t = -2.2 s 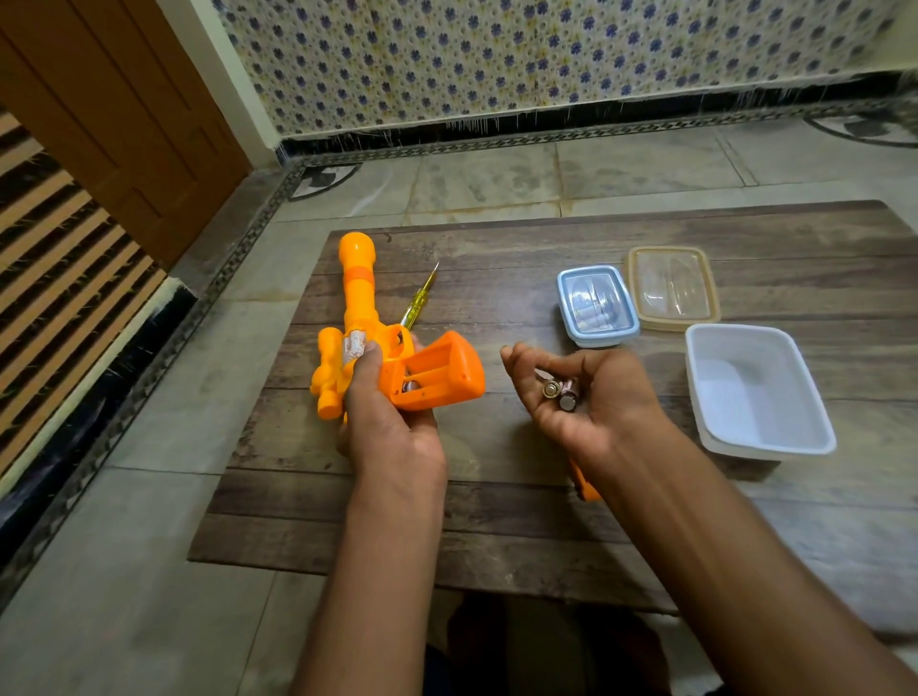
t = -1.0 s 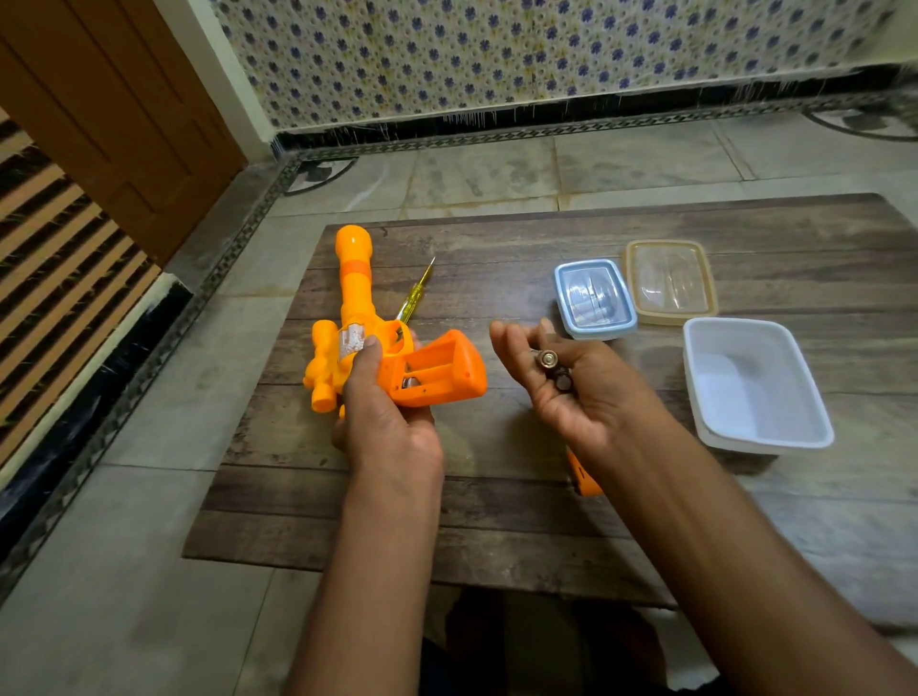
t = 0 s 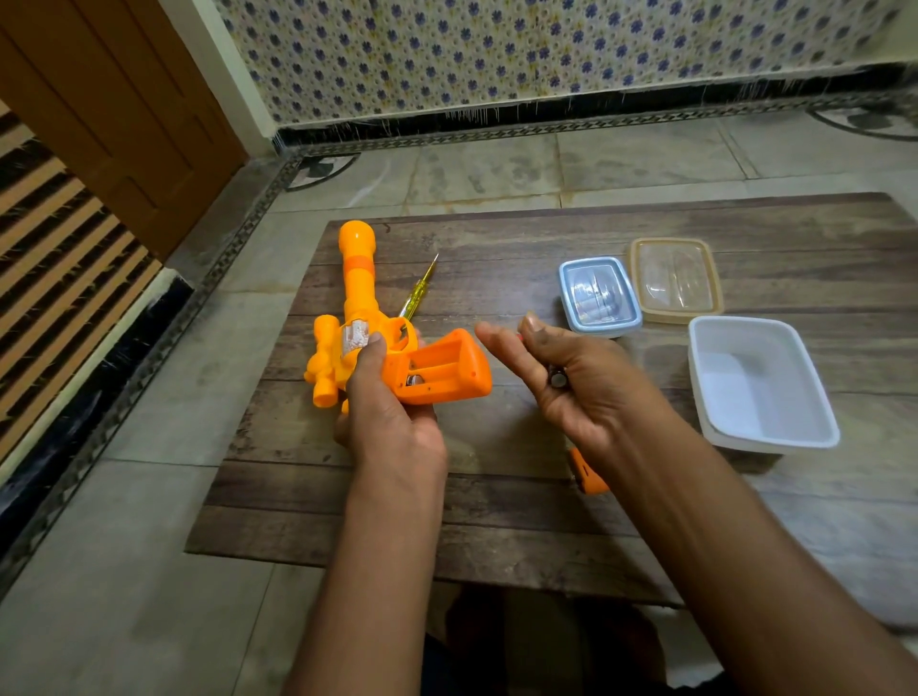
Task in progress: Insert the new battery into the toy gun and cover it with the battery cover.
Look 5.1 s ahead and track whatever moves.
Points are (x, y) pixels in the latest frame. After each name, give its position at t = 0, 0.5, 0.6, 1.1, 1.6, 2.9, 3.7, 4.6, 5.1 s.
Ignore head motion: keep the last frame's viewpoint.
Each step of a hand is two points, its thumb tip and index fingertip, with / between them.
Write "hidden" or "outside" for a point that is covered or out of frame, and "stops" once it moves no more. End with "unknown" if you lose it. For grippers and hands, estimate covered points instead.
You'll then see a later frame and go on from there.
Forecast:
AA battery: (534, 326) (492, 342) (471, 357) (441, 386) hidden (454, 393) (459, 395) stops
AA battery: (558, 379) hidden hidden hidden hidden (553, 381) (480, 314) (459, 375) (458, 386)
left hand: (388, 334)/(374, 336) (401, 334)/(382, 344) (404, 333)/(388, 341) (403, 336)/(389, 341) (404, 336)/(392, 342) (407, 340)/(384, 345) (410, 338)/(385, 348) (418, 340)/(390, 346) (412, 333)/(387, 344)
right hand: (515, 323)/(507, 324) (502, 307)/(500, 339) (470, 325)/(475, 351) (464, 366)/(463, 374) (454, 384)/(477, 384) (544, 369)/(507, 343) (471, 337)/(475, 313) (477, 372)/(443, 361) (467, 379)/(443, 371)

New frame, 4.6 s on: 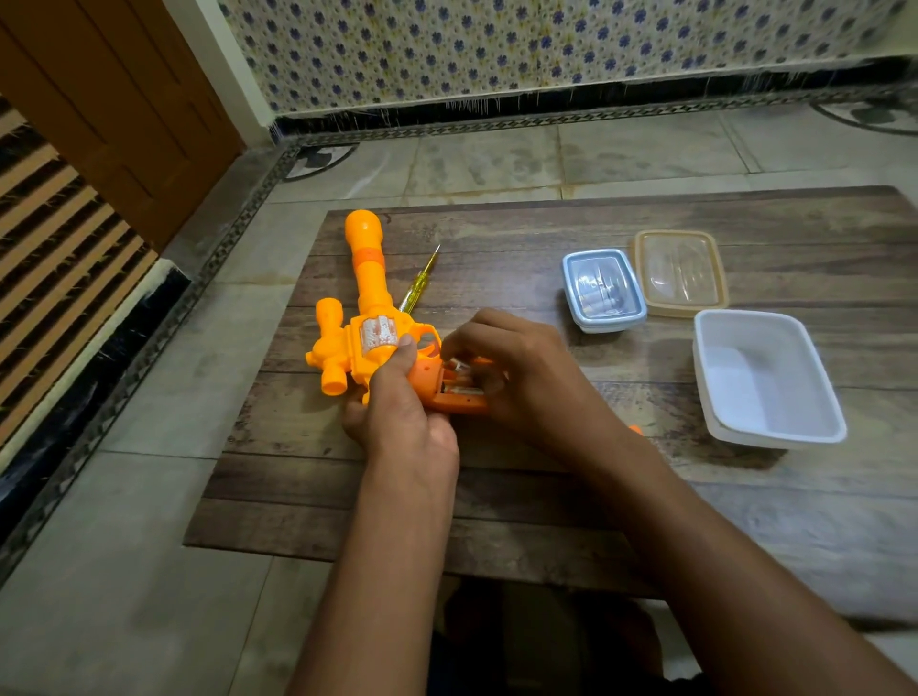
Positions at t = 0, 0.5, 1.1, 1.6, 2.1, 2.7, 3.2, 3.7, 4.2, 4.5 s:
AA battery: (462, 367) (460, 379) (450, 377) (442, 376) (448, 378) (463, 374) (453, 378) (463, 378) stops
orange battery cover: (635, 431) (635, 431) (635, 431) (635, 431) (635, 431) (635, 431) (635, 431) (635, 431) (610, 466) (605, 449)
left hand: (419, 332)/(391, 338) (414, 324)/(387, 336) (412, 334)/(385, 347) (411, 333)/(383, 344) (412, 335)/(384, 348) (410, 329)/(381, 347) (442, 355)/(383, 347) (439, 346)/(383, 343) (437, 352)/(382, 349) (440, 355)/(388, 344)
right hand: (480, 365)/(446, 354) (469, 372)/(445, 363) (452, 377)/(436, 368) (446, 381)/(449, 392) (467, 400)/(457, 398) (540, 349)/(523, 332) (455, 362)/(466, 355) (454, 353)/(473, 345) (612, 448)/(583, 424) (623, 439)/(606, 414)

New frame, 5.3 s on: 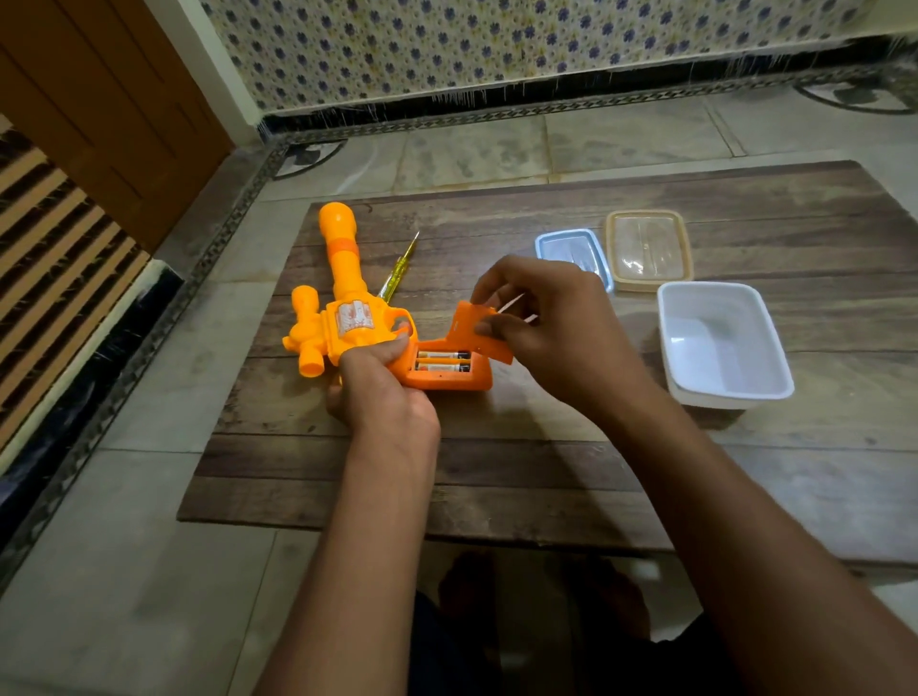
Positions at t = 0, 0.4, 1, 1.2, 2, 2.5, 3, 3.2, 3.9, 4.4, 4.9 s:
AA battery: (442, 367) (417, 366) hidden hidden hidden hidden hidden hidden hidden hidden hidden
AA battery: (442, 354) (419, 353) (427, 343) (426, 344) (431, 343) hidden hidden hidden hidden hidden hidden
orange battery cover: (479, 332) (435, 346) (417, 359) (414, 363) (410, 357) (424, 344) (425, 347) (448, 358) (458, 359) (457, 360) (446, 361)
small metal screw: (542, 437) (542, 437) (542, 437) (542, 437) (542, 437) hidden hidden hidden (542, 437) (527, 410) (459, 349)
left hand: (414, 329)/(362, 329) (393, 317)/(358, 333) (400, 314)/(379, 322) (397, 311)/(381, 322) (402, 313)/(383, 321) (403, 316)/(375, 318) (402, 317)/(371, 321) (404, 315)/(368, 321) (413, 318)/(369, 320) stops
right hand: (482, 326)/(477, 303) (438, 372)/(435, 326) (433, 385)/(434, 349) (428, 391)/(435, 354) (426, 391)/(441, 366) (442, 362)/(432, 329) (438, 365)/(430, 330) (462, 321)/(459, 303) (556, 440)/(538, 432) (533, 393)/(519, 399) (474, 347)/(460, 344)

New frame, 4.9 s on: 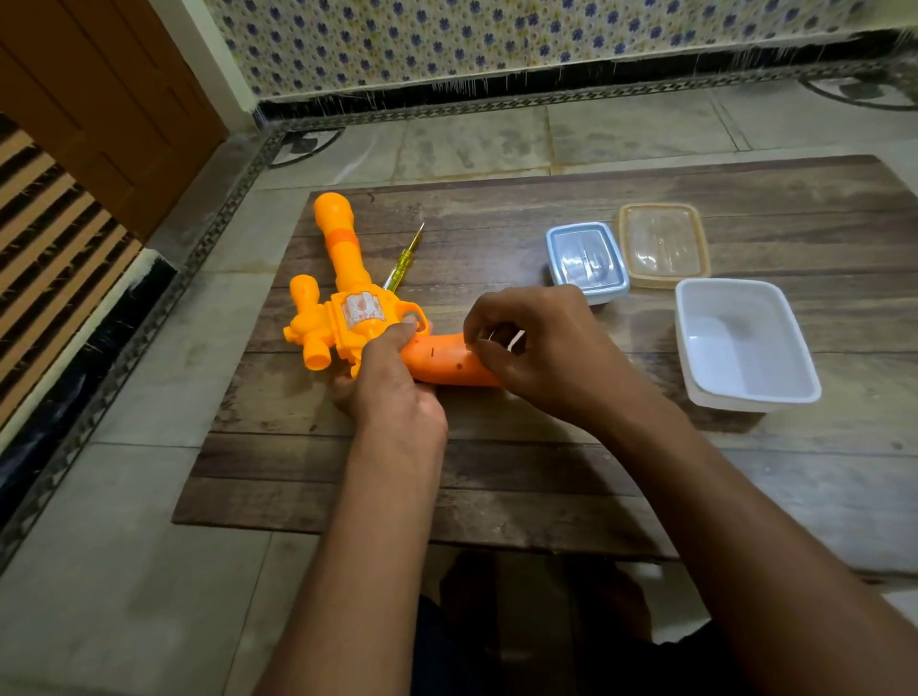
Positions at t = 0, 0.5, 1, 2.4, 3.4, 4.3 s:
small metal screw: (470, 347) (449, 346) (453, 360) (448, 358) (447, 356) (445, 364)
right hand: (485, 345)/(471, 342) (468, 345)/(445, 340) (480, 356)/(458, 358) (451, 366)/(450, 349) (456, 362)/(452, 350) (461, 366)/(454, 358)

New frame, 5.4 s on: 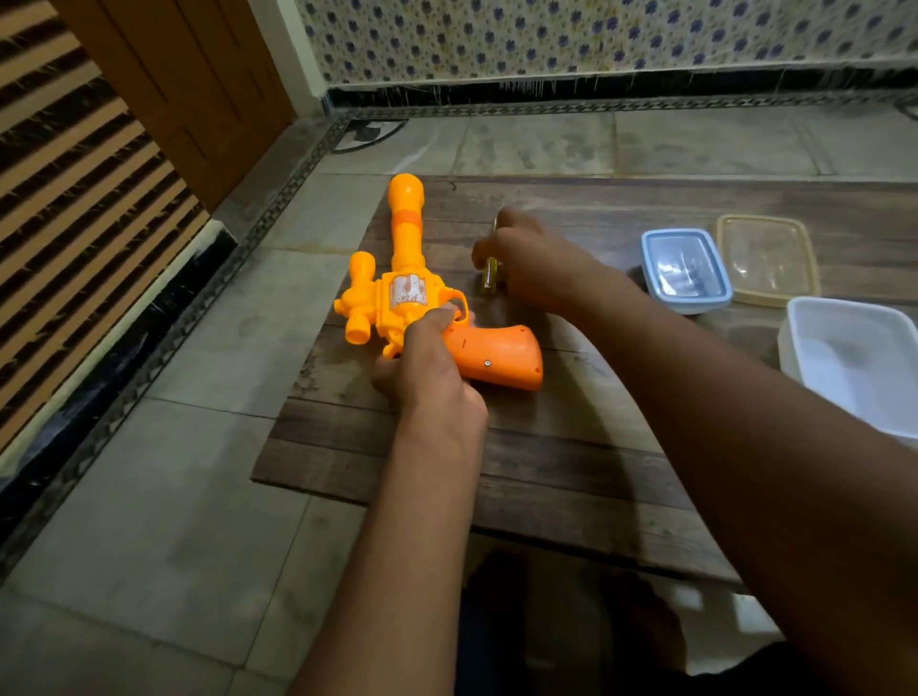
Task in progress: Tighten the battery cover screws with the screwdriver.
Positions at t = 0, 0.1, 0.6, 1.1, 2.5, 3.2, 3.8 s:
orange toy gun: (409, 291) (409, 292) (435, 302) (455, 293) (459, 289) (463, 287) (466, 286)
orange battery cover: (498, 354) (501, 355) (527, 367) (544, 360) (544, 370) (540, 365) (552, 364)
small metal screw: (486, 362) (489, 362) (516, 376) (533, 369) (532, 369) (539, 369) (545, 371)
yellow screwdriver: (492, 263) (492, 275) (535, 259) (616, 264) (598, 286) (577, 291) (576, 302)
left hand: (462, 302)/(424, 311) (462, 304)/(422, 314) (496, 309)/(456, 311) (518, 322)/(477, 306) (525, 319)/(489, 307) (526, 315)/(476, 305) (536, 313)/(472, 298)
right hand: (505, 274)/(482, 257) (502, 274)/(494, 259) (544, 273)/(543, 238) (621, 295)/(613, 272) (576, 285)/(607, 277) (555, 307)/(565, 232) (572, 276)/(569, 239)

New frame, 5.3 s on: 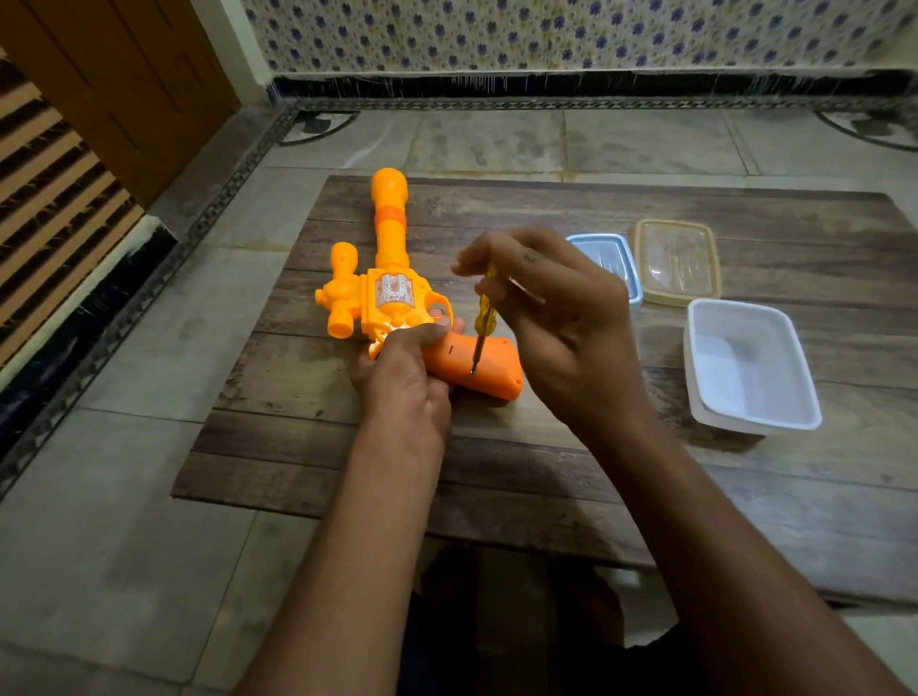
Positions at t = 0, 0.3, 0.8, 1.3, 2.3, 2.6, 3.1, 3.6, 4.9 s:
right hand: (497, 280)/(473, 253) (488, 288)/(476, 253) (500, 290)/(480, 256) (497, 293)/(471, 260) (482, 285)/(473, 271) (477, 295)/(473, 266) (488, 283)/(473, 241) (491, 288)/(464, 250) (487, 270)/(483, 239)

